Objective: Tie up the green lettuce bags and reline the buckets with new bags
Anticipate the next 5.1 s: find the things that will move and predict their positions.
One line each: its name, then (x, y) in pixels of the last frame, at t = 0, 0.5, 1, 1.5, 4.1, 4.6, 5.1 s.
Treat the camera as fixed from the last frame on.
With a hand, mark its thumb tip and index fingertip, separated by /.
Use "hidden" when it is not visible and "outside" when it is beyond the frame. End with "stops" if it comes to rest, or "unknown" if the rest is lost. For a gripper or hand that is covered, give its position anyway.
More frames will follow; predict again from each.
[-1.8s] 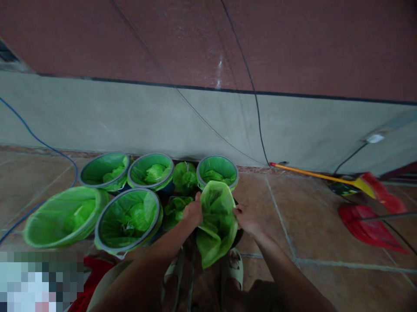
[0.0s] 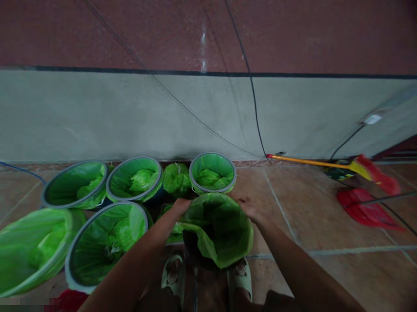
empty green plastic bag: (217, 229) (214, 226) (216, 227) (216, 231) (214, 238) (215, 247) (215, 247)
brown plastic bucket: (212, 247) (211, 249) (212, 255) (213, 256) (214, 244) (215, 252) (215, 252)

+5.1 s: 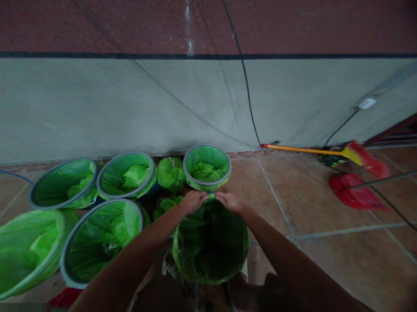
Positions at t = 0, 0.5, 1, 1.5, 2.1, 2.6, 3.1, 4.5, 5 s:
empty green plastic bag: (210, 239) (212, 234) (211, 233) (211, 236) (211, 238) (213, 238) (210, 227) (210, 233) (209, 236)
brown plastic bucket: (210, 244) (212, 238) (211, 238) (211, 241) (211, 242) (213, 242) (211, 232) (210, 238) (209, 240)
left hand: (207, 198)/(206, 202) (201, 205)/(199, 187) (201, 190)/(200, 196) (193, 203)/(196, 200) (200, 198)/(198, 201) (202, 199)/(203, 198) (191, 186)/(191, 182) (204, 193)/(202, 193) (198, 200)/(193, 184)
right hand: (216, 199)/(213, 199) (231, 202)/(227, 202) (232, 190)/(230, 190) unknown

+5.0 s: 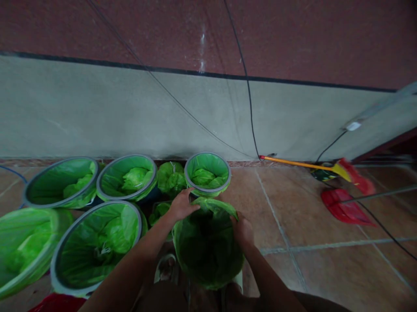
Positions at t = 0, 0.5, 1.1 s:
left hand: (199, 206)/(194, 189) (198, 205)/(198, 209) (194, 215)/(187, 197)
right hand: (232, 217)/(233, 213) (215, 201)/(213, 203) (232, 215)/(231, 219)

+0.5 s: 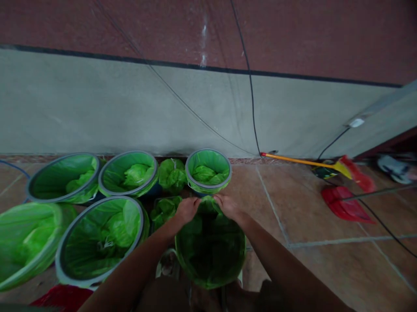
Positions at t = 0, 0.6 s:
left hand: (199, 200)/(198, 205) (194, 210)/(187, 192)
right hand: (216, 197)/(214, 199) (232, 211)/(231, 214)

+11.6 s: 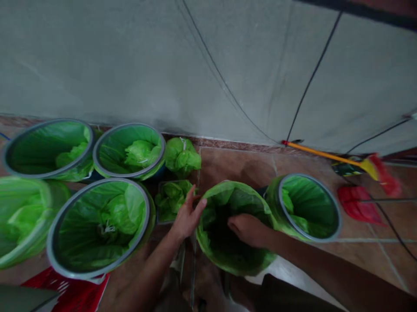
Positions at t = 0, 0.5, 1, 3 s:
empty green plastic bag: (236, 228) (237, 216) (229, 149) (230, 150)
brown plastic bucket: (236, 234) (232, 220) (223, 163) (224, 164)
blue plastic bucket: (302, 211) (302, 211) (302, 211) (233, 224)
green bag holding lettuce: (305, 208) (305, 208) (305, 208) (232, 218)
gray bucket rim ring: (309, 207) (309, 207) (309, 207) (236, 223)
right hand: (239, 223)/(241, 230) (262, 229)/(259, 231) (241, 166)/(239, 169) (272, 211)/(265, 208)

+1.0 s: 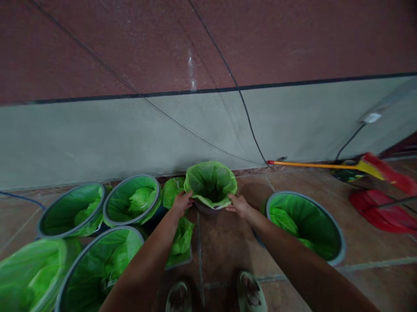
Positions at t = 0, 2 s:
blue plastic bucket: (300, 231) (233, 259)
green bag holding lettuce: (302, 227) (232, 253)
gray bucket rim ring: (306, 228) (233, 257)
left hand: (193, 192)/(191, 193) (201, 256)/(200, 242)
right hand: (228, 196)/(226, 199) (264, 237)/(260, 235)

